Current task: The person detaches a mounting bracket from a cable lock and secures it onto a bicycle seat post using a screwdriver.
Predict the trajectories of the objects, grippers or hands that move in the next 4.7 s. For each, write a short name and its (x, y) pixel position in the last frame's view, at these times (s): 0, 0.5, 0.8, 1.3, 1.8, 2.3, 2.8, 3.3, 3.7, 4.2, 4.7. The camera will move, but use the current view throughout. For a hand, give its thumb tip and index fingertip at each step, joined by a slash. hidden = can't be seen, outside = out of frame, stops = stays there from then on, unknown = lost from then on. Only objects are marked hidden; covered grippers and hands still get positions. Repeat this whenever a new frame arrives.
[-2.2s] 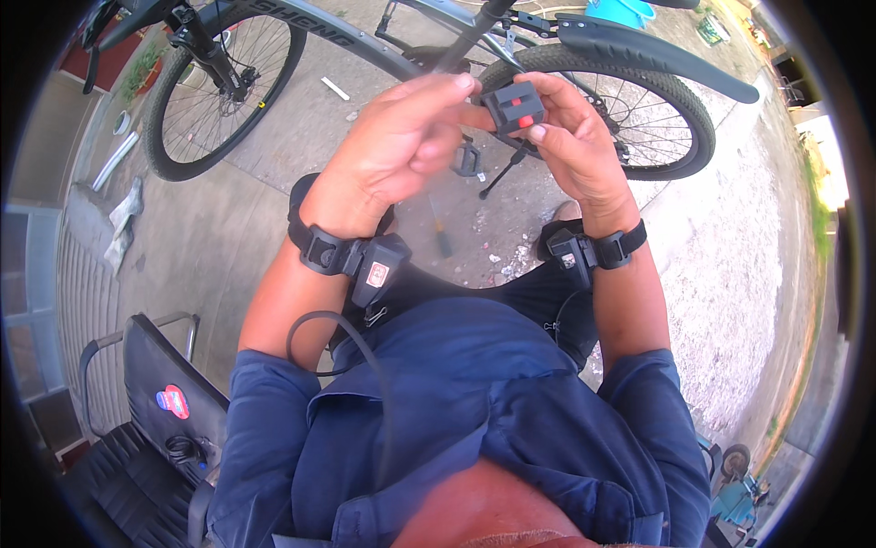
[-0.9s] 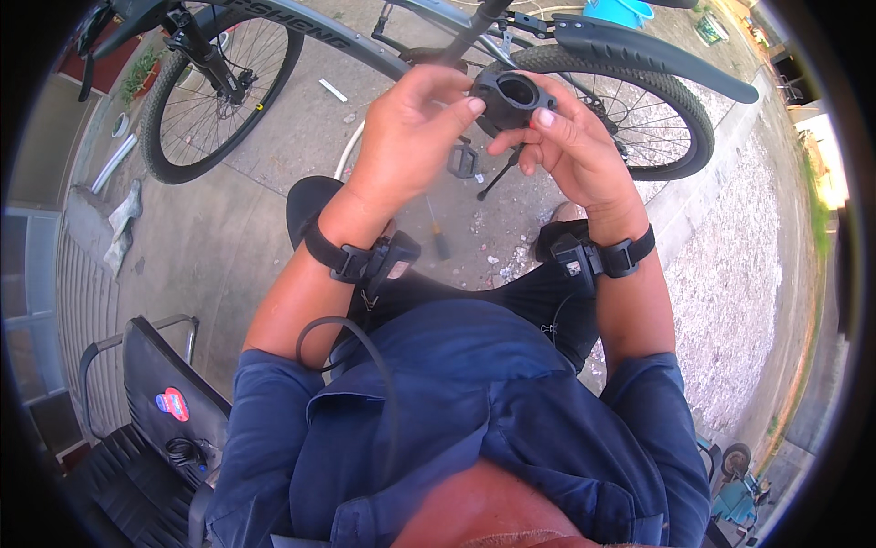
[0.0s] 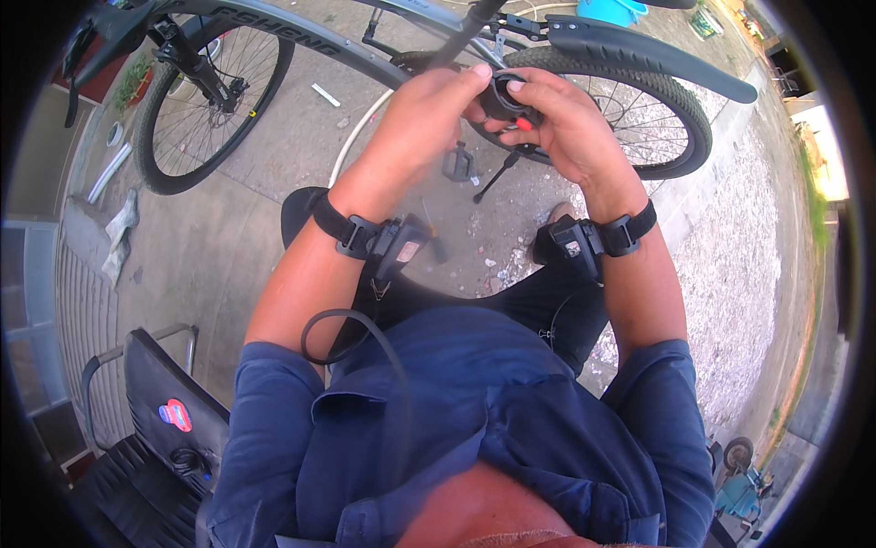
black mounting bracket with red button: (506, 99) (524, 49) (540, 17) (544, 13) (542, 11) (531, 6) outside outside outside stops
left hand: (480, 67)/(483, 93) (522, 15)/(523, 41) outside/(537, 17) (536, 6)/(534, 17) outside/(530, 23) outside outside outside outside outside outside
right hand: (519, 73)/(495, 78) (525, 18)/(505, 32) outside/(526, 8) (557, 3)/(538, 17) outside/(537, 8) outside outside outside outside stops

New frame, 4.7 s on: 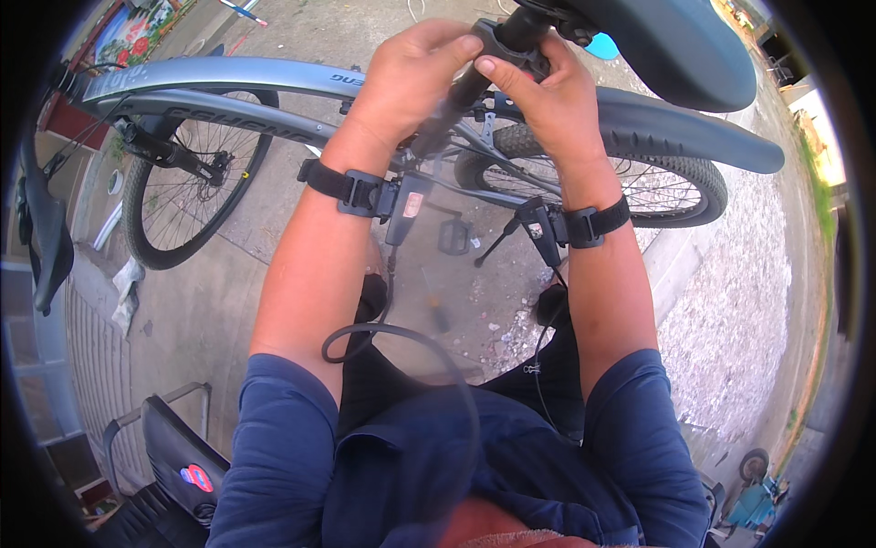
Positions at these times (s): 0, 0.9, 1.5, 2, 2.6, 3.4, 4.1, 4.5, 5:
black mounting bracket with red button: (508, 51) (507, 56) (502, 53) (508, 50) (503, 51) (496, 52) (481, 55) stops
small black screw: hidden hidden hidden hidden hidden hidden hidden (302, 362) (254, 428)
left hand: (474, 44)/(474, 41) (474, 49)/(477, 38) (473, 50)/(482, 37) (477, 45)/(478, 33) (484, 45)/(479, 36) (413, 142)/(414, 108) (376, 184)/(402, 175) (315, 366)/(341, 374) (254, 437)/(282, 437)
right hand: (482, 67)/(506, 41) (540, 39)/(514, 37) (536, 55)/(517, 38) (480, 69)/(496, 45) (484, 65)/(488, 45) (488, 64)/(499, 39) (584, 85)/(602, 58) (308, 360)/(280, 367) (255, 422)/(243, 424)

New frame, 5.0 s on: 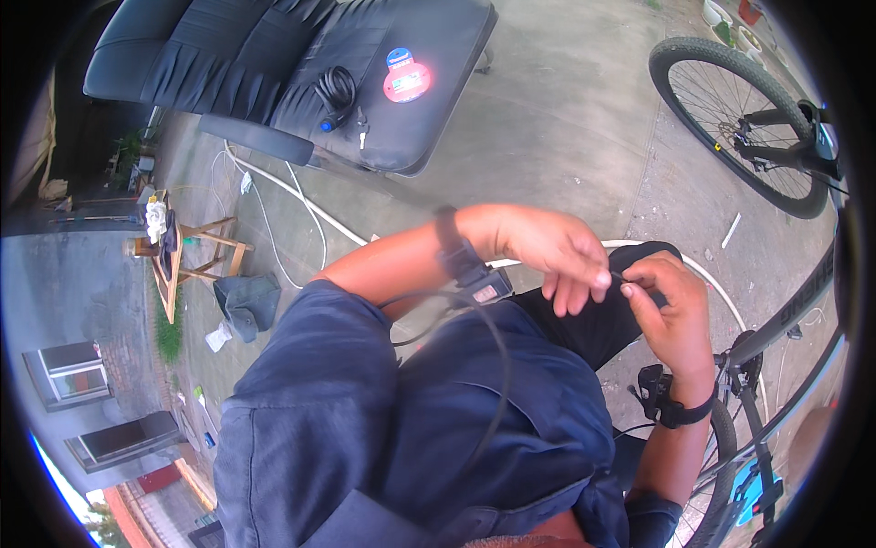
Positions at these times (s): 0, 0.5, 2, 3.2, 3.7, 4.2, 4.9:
small black screw: (617, 278) (680, 262) (683, 262) hidden (692, 448) (715, 473) (749, 511)
left hand: (608, 277)/(591, 299) (400, 108)/(383, 98) (403, 63)/(397, 64) (692, 426)/(690, 426) (685, 436)/(687, 435) (716, 444)/(713, 443) (767, 450)/(767, 449)
right hand: (632, 290)/(633, 276) (683, 276)/(688, 267) (683, 273)/(688, 262) (682, 438)/(688, 435) (683, 455)/(692, 450) (708, 478)/(716, 472) (742, 519)/(748, 513)

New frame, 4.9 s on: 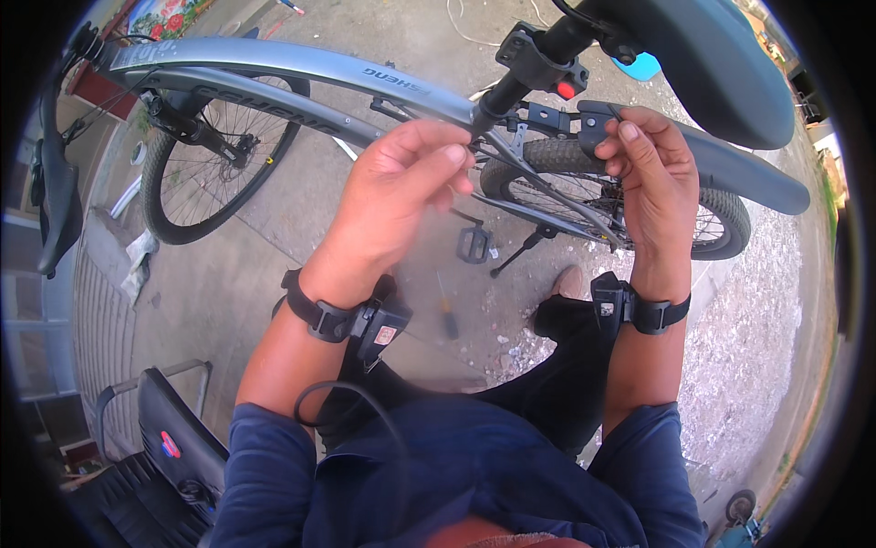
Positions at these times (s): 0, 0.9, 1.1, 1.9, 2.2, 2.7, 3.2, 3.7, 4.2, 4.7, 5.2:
small black screw: (615, 115) (532, 172) (530, 175) (607, 85) hidden hidden hidden hidden hidden hidden hidden
left hand: (459, 150)/(468, 142) (518, 175)/(526, 170) (518, 188)/(526, 174) (481, 158)/(483, 152) (504, 154)/(506, 146) (518, 115)/(512, 104) (522, 82)/(512, 77) (525, 71)/(517, 70) (523, 71)/(514, 67) (522, 68)/(511, 70) (519, 69)/(508, 72)
right hand: (629, 128)/(621, 112) (538, 177)/(515, 166) (543, 181)/(520, 176) (621, 95)/(609, 82) (594, 46)/(591, 32) (554, 18)/outside (549, 11)/outside (562, 6)/outside outside outside (593, 10)/(537, 9)

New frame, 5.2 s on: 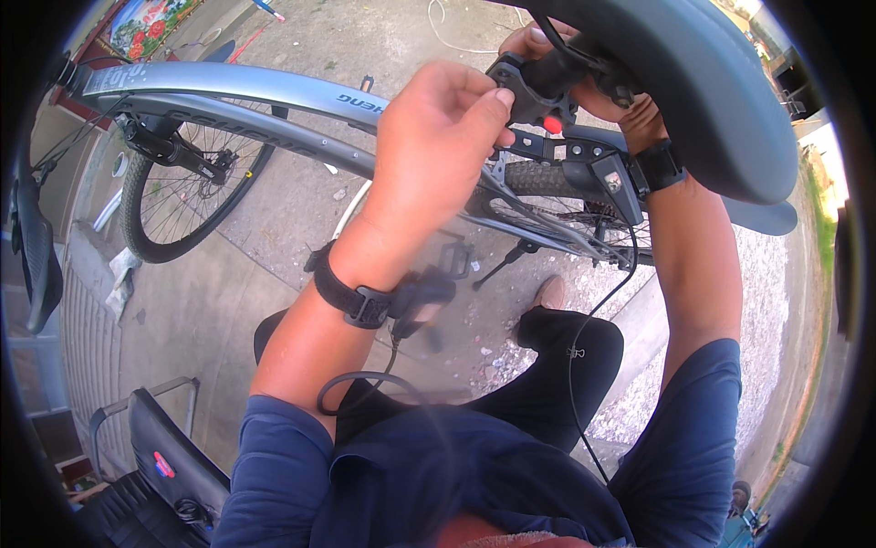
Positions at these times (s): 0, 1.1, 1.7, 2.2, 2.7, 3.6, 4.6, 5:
left hand: (505, 96)/(492, 97) (502, 98)/(492, 97) (500, 100)/(490, 97) (501, 100)/(491, 97) (500, 100)/(491, 99) (500, 102)/(488, 99) (504, 90)/(493, 88) (510, 93)/(499, 80)
right hand: (587, 30)/(526, 27) (575, 55)/(546, 51) (592, 42)/(536, 32) (592, 11)/outside (586, 10)/outside (586, 19)/outside (578, 33)/(553, 2) (573, 35)/(549, 2)

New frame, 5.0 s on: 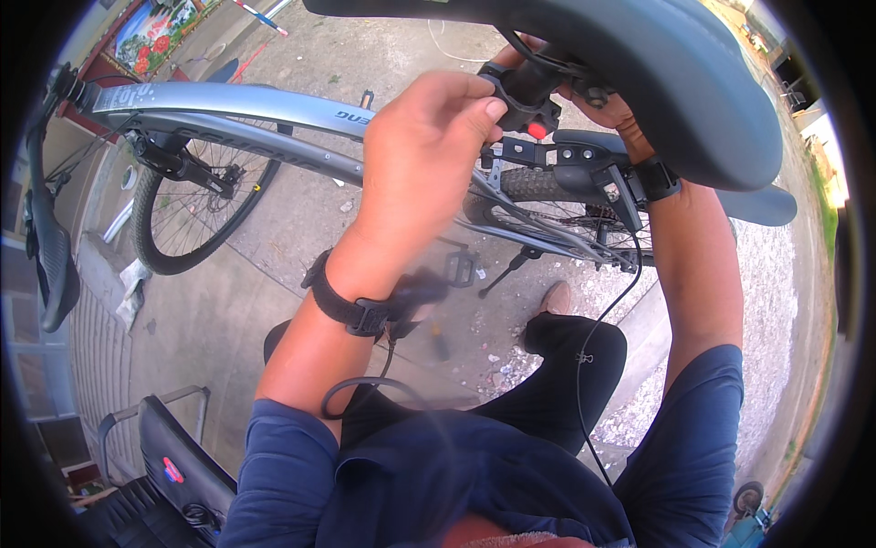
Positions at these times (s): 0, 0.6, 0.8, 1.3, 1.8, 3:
left hand: (496, 106)/(485, 93) (474, 106)/(467, 96) (479, 103)/(468, 94) (480, 95)/(460, 89) (483, 92)/(465, 89) (482, 90)/(471, 71)

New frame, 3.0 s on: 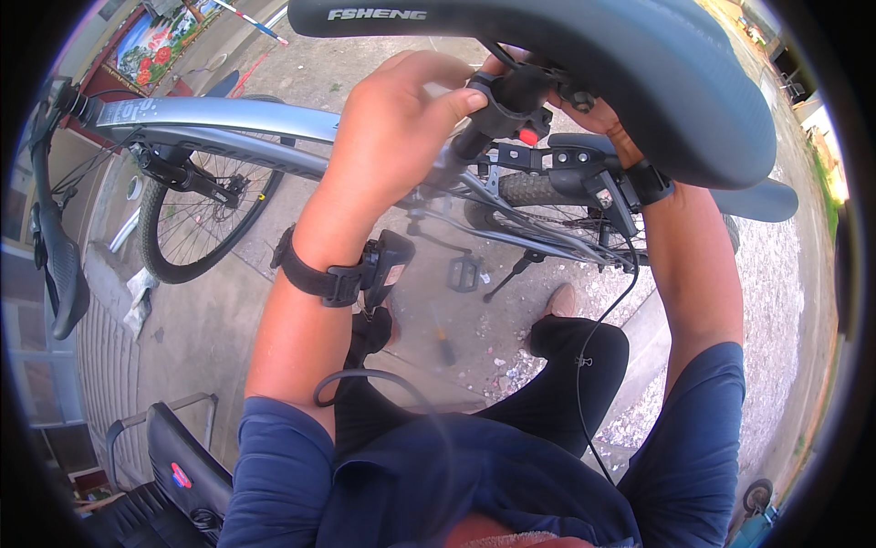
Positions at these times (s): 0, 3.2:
left hand: (474, 98)/(463, 79) (420, 401)/(418, 394)

